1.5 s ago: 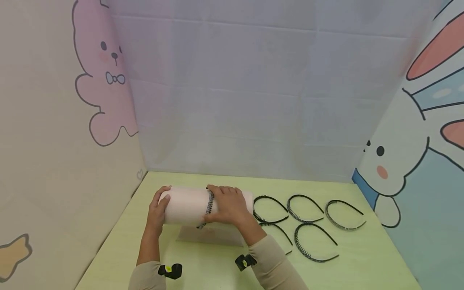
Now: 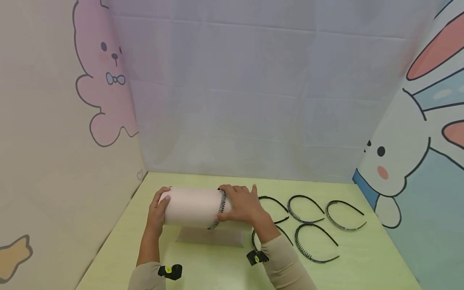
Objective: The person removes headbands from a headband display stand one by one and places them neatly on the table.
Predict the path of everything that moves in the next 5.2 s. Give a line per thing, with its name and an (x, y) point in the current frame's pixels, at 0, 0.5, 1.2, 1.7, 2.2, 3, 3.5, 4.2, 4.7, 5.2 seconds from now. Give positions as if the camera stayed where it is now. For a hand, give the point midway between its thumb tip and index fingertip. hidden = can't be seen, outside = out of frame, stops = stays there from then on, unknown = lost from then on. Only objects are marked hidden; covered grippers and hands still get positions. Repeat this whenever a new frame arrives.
black toothed headband with silver trim: (221, 207) (224, 207) (233, 208) (239, 208) (241, 207) (245, 208) (248, 208) (250, 208) stops
right hand: (216, 202) (220, 203) (228, 204) (234, 202) (237, 203) (240, 202) (242, 202) (246, 201) stops

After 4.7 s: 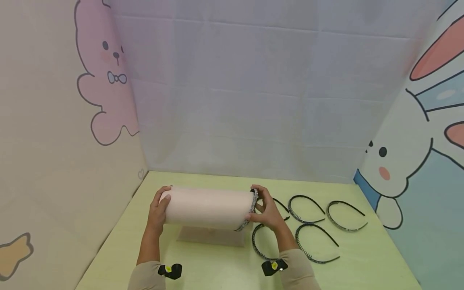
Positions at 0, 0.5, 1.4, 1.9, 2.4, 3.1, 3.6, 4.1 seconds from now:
black toothed headband with silver trim: (252, 208) (252, 209) (259, 213) (261, 216) (268, 217) (292, 222) (306, 229) (321, 233)
right hand: (248, 200) (247, 203) (255, 207) (259, 212) (268, 213) (292, 218) (306, 223) (320, 225)

